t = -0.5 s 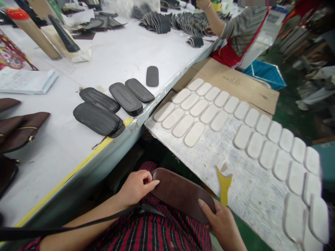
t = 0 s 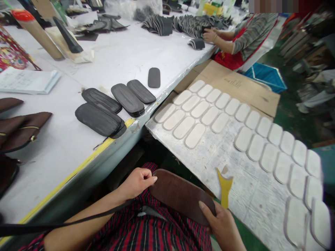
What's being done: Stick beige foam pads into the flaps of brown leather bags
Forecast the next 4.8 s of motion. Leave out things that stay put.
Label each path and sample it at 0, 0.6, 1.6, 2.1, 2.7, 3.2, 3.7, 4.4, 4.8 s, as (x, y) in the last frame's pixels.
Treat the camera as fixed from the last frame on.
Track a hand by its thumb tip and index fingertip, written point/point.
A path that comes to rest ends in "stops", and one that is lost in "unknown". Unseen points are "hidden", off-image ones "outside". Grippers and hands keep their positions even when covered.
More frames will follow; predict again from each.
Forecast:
brown leather bag with oval base: (182, 195) (180, 195) (180, 193) (182, 194) (182, 192) (189, 200) (176, 194) (175, 196) (175, 196)
left hand: (157, 177)/(149, 186) (158, 178)/(147, 184) (160, 179)/(147, 181) (167, 186)/(162, 174) (192, 223)/(202, 223) (175, 198)/(182, 184) (161, 195)/(155, 167) (154, 208)/(156, 168) (154, 204)/(157, 169)
right hand: (201, 203)/(199, 207) (203, 203)/(201, 209) (212, 205)/(214, 219) (218, 205)/(222, 219) (218, 215)/(213, 227) (212, 213)/(217, 203) (182, 221)/(201, 195) (152, 207)/(166, 179) (147, 205)/(157, 178)

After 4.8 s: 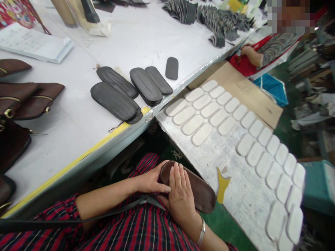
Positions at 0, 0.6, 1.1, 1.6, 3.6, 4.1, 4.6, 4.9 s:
left hand: (169, 191)/(170, 160) (167, 185)/(174, 163) (174, 174)/(174, 164) (170, 170)/(174, 170) (49, 114)/(47, 98) outside unknown
right hand: (160, 191)/(172, 168) (157, 204)/(166, 169) (201, 221)/(217, 196) (208, 230)/(229, 194) unknown

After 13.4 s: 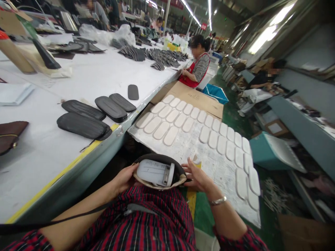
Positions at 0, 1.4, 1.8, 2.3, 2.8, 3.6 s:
brown leather bag with gold zipper: (158, 183) (161, 166) (160, 189) (163, 189) stops
white oval hinged form: (155, 172) (161, 176) (162, 177) (154, 178) stops
white power bank: hidden hidden hidden hidden (123, 225) (98, 240)
left hand: (141, 165)/(144, 168) (146, 166)/(148, 158) (148, 161)/(149, 162) (83, 217)/(73, 230) (112, 244)/(115, 226) (77, 249)/(81, 234)

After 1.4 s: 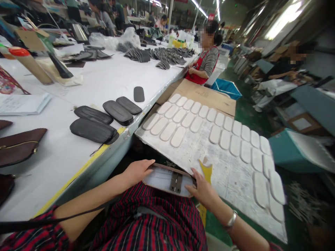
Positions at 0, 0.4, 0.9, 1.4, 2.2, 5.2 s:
brown leather bag with gold zipper: (169, 169) (167, 194) (170, 195) stops
white power bank: hidden hidden hidden (131, 232) outside hidden
left hand: (152, 171)/(154, 162) (154, 166)/(156, 166) (93, 221)/(84, 233) (120, 250)/(123, 231) outside/(89, 241) unknown
right hand: (188, 183)/(191, 171) (185, 174)/(185, 176) (149, 228)/(146, 225) (142, 230)/(142, 233) (107, 249)/(104, 221) unknown

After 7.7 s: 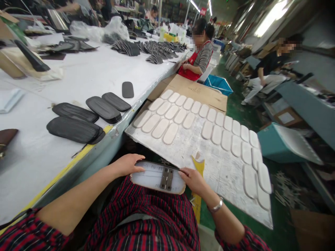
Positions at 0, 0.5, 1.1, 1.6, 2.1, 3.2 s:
left hand: (144, 169)/(146, 162) (140, 164)/(143, 164) (137, 177)/(133, 180) (137, 176)/(131, 181) (140, 178)/(132, 188) (132, 170)/(132, 179)
right hand: (180, 173)/(178, 175) (183, 178)/(183, 185) (181, 188)/(184, 198) (188, 183)/(186, 194) (181, 185)/(182, 200) (184, 183)/(188, 194)

